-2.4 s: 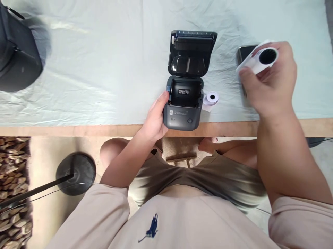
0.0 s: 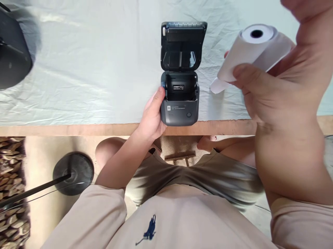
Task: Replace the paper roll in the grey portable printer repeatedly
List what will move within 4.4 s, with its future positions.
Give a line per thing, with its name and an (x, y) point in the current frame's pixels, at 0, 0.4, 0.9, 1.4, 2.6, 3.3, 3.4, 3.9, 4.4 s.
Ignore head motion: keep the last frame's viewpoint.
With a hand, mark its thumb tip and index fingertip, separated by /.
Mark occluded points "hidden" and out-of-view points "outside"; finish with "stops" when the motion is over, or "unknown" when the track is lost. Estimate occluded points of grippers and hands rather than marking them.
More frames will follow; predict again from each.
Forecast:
grey portable printer: (180, 97) (179, 96) (181, 98) (178, 97) (179, 97) (180, 101) (180, 101) (182, 100) (185, 102)
thick white paper roll with small core: (246, 54) (261, 28) (187, 87) (177, 96) (179, 116) (178, 119) (177, 119) (182, 102) (187, 103)
left hand: (158, 80)/(175, 86) (160, 80)/(175, 85) (167, 87)/(175, 90) (171, 89)/(172, 93) (178, 105)/(174, 90) (154, 80)/(175, 90) (155, 80)/(173, 90) (161, 82)/(176, 95) (176, 91)/(180, 91)
right hand: (224, 67)/outside (245, 36)/outside (186, 85)/(181, 85) (174, 111)/(177, 115) unknown

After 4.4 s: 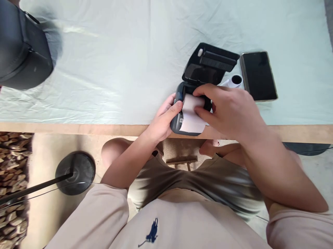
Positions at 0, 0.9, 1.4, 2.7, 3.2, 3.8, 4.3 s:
grey portable printer: (191, 107) (186, 102) (186, 102) (187, 103) (188, 104) (185, 104) (189, 105)
thin white paper roll with wide black core: (232, 83) (232, 83) (232, 83) (242, 68) (195, 91) (186, 100) (190, 107)
thick white paper roll with small core: (194, 107) (230, 95) (213, 106) stops
left hand: (184, 96)/(187, 96) (171, 89)/(181, 97) (172, 87)/(183, 94) (173, 88)/(181, 95) (180, 94)/(181, 93) (171, 89)/(180, 96) (192, 111)/(183, 95)
right hand: (201, 107)/(195, 98) (212, 105)/(219, 91) (231, 82)/(242, 69) (228, 77)/(249, 32) (203, 98)/(189, 85) (193, 102)/(188, 110) (216, 79)/(224, 46)

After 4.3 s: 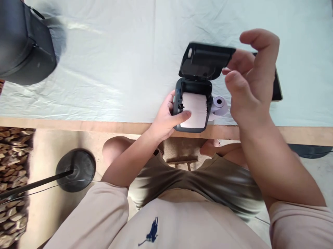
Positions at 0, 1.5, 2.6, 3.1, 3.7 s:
thin white paper roll with wide black core: (194, 105) (189, 120) (294, 55) (235, 83) (229, 89)
left hand: (196, 109)/(187, 93) (169, 87)/(186, 93) (175, 85)/(189, 93) (175, 85)/(187, 88) (174, 85)/(188, 86)
right hand: (223, 76)/(231, 43) (193, 113)/(192, 86) (277, 62)/(265, 36) (231, 94)/(238, 72) (209, 107)/(211, 90)

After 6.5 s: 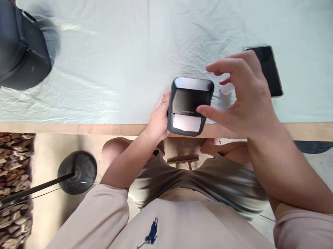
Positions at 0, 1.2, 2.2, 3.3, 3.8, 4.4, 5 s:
grey portable printer: (190, 106) (187, 103) (184, 101) (189, 102) (189, 104) (190, 105) (184, 107)
thin white paper roll with wide black core: (226, 87) hidden (231, 79) (212, 87) (195, 99) (190, 121) (183, 122)
thick white paper roll with small core: (187, 122) (230, 81) (213, 100) stops
left hand: (167, 83)/(180, 95) (169, 84)/(183, 94) (165, 86)/(182, 91) (176, 88)/(184, 93) (173, 86)/(183, 93) (190, 111)/(183, 95) (169, 87)/(182, 91)
right hand: (197, 110)/(197, 77) (229, 90)/(229, 69) (224, 90)/(234, 69) (215, 98)/(198, 74) (196, 96)/(199, 104) (187, 93)/(190, 64) (190, 106)/(183, 86)

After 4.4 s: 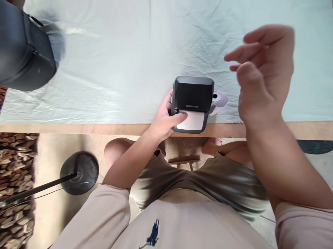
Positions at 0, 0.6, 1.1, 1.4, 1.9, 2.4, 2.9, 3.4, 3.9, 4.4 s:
grey portable printer: (191, 104) (186, 106) (189, 103) (192, 105) (188, 105) (188, 102) (189, 103) (182, 100) (186, 101) (189, 102)
thin white paper roll with wide black core: (191, 120) (185, 120) (188, 107) (194, 102) (258, 61) (263, 71) (245, 87) stops
thick white paper roll with small core: (216, 100) (216, 100) (216, 100) (216, 100) (216, 100) (216, 100) (216, 100) (216, 100) (214, 97) (238, 73)
left hand: (191, 110)/(184, 94) (170, 86)/(183, 91) (168, 85)/(184, 92) (177, 90)/(185, 93) (173, 86)/(183, 92) (175, 88)/(179, 97) (174, 86)/(182, 94) (161, 83)/(182, 91) (167, 84)/(186, 91) (171, 85)/(183, 91)
right hand: (188, 92)/(191, 64) (191, 105)/(185, 86) (204, 91)/(202, 83) (208, 91)/(200, 95) (256, 66)/(269, 27) (240, 83)/(251, 67) (234, 97)/(234, 90) (226, 87)/(217, 73) (212, 100)/(205, 86) (211, 88)/(217, 52)

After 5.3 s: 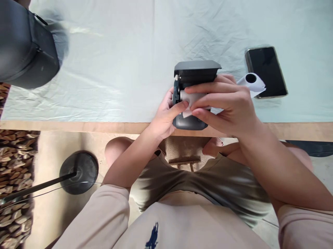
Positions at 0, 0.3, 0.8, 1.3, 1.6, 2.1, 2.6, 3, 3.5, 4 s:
grey portable printer: (191, 100) (194, 102) (191, 104) (190, 104) (197, 105) (199, 109) (188, 98) (189, 100) (191, 101) (195, 103)
thin white paper roll with wide black core: (248, 84) (248, 84) (248, 84) (248, 84) (248, 84) (248, 84) (248, 84) (248, 84) (246, 82) (228, 76)
thick white paper roll with small core: (191, 101) (195, 114) (190, 121) (189, 120) (198, 101) (202, 111) (210, 98) (215, 90) (215, 91) hidden
left hand: (191, 97)/(185, 90) (193, 110)/(186, 91) (187, 97)/(189, 91) (169, 86)/(182, 92) (182, 86)/(194, 94) (192, 95)/(196, 96) (172, 83)/(187, 87) (174, 83)/(187, 91) (177, 82)/(188, 92) (183, 88)/(189, 93)
right hand: (193, 106)/(192, 114) (230, 78)/(226, 84) (190, 107)/(195, 76) (196, 114)/(195, 73) (224, 83)/(235, 83) (204, 111)/(201, 97) unknown

